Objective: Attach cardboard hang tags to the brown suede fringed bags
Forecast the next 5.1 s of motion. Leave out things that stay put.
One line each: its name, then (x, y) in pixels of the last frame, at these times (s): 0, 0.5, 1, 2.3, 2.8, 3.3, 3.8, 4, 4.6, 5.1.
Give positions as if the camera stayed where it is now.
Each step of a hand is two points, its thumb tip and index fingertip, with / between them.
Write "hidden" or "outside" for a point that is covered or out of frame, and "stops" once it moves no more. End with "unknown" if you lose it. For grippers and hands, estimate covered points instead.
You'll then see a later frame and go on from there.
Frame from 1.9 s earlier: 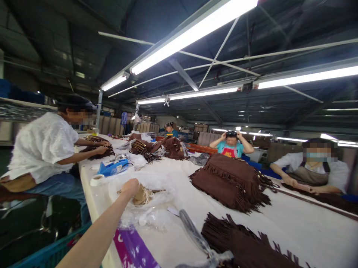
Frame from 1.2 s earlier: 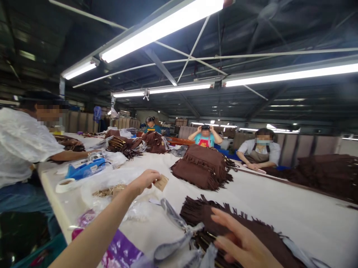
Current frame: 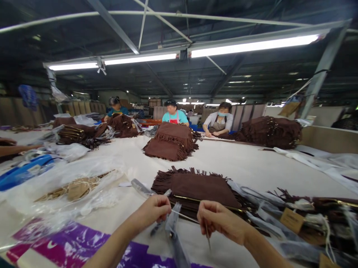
cardboard hang tag with string: (209, 240) (191, 238) (201, 238) (186, 226) (186, 227) (186, 229) (185, 218) (183, 220) stops
left hand: (172, 211)/(168, 214) (173, 198)/(174, 205) (163, 191)/(165, 196) (164, 201)/(167, 196) (168, 203)/(168, 197) (166, 201)/(170, 201) (161, 190)/(163, 193) (165, 189)/(166, 193) (166, 188)/(166, 192) (170, 192)/(168, 198)
right hand: (198, 210)/(201, 220) (180, 211)/(178, 213) (187, 197)/(188, 205) (176, 197)/(177, 201) (175, 198)/(175, 203) (173, 200)/(173, 204) (174, 190)/(173, 194) (170, 192)/(167, 196) (170, 192)/(169, 196) (171, 190)/(173, 194)

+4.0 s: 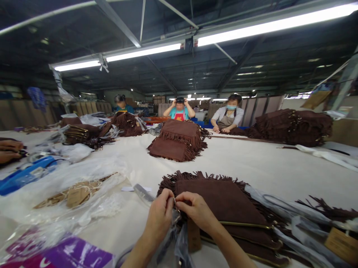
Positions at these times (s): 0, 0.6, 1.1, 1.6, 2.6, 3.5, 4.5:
cardboard hang tag with string: (194, 236) (192, 237) (192, 235) (186, 200) (150, 188) (148, 222) (148, 222)
left hand: (172, 199)/(173, 204) (173, 197)/(173, 202) (178, 202)/(175, 209) (168, 196)/(164, 200) (147, 189)/(147, 181) (85, 230)/(95, 213) (88, 231)/(100, 214)
right hand: (178, 203)/(174, 207) (178, 202)/(177, 207) (179, 199)/(181, 205) (197, 207)/(185, 188) (189, 191)/(182, 187) unknown

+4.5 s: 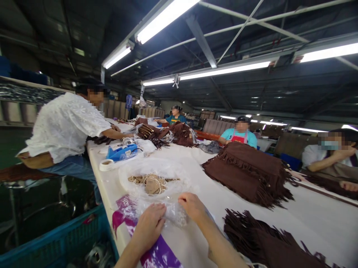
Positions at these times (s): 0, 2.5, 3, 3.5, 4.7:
brown suede fringed bag: (268, 246) (268, 246) (268, 246) outside outside

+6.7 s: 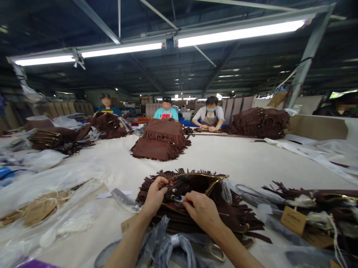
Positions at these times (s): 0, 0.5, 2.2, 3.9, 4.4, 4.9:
coiled plastic-wrapped shoulder strap: (178, 254) (178, 254) hidden (166, 240) (165, 245) (165, 258)
left hand: (166, 191)/(168, 184) (167, 192)/(169, 185) (169, 204)/(170, 201) (168, 201)/(170, 206) (172, 212)/(175, 219) (172, 214)/(181, 209)
right hand: (186, 201)/(185, 206) (178, 202)/(173, 197) (175, 200)/(174, 207) (182, 196)/(184, 203) (181, 198)/(182, 203) (182, 194)/(183, 199)

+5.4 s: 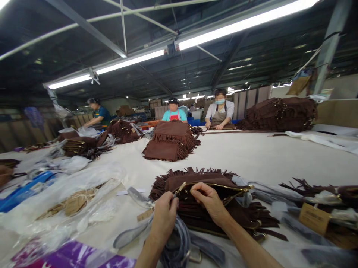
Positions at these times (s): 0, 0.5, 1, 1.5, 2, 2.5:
left hand: (175, 199)/(175, 207) (177, 201)/(180, 206) (183, 194)/(187, 201) (174, 186)/(174, 193) (185, 195)/(184, 197) (186, 198)/(186, 202)
right hand: (189, 192)/(191, 196) (185, 200)/(187, 204) (184, 198)/(193, 199) (193, 188)/(196, 193) (190, 189)/(191, 191) (187, 191)/(189, 187)

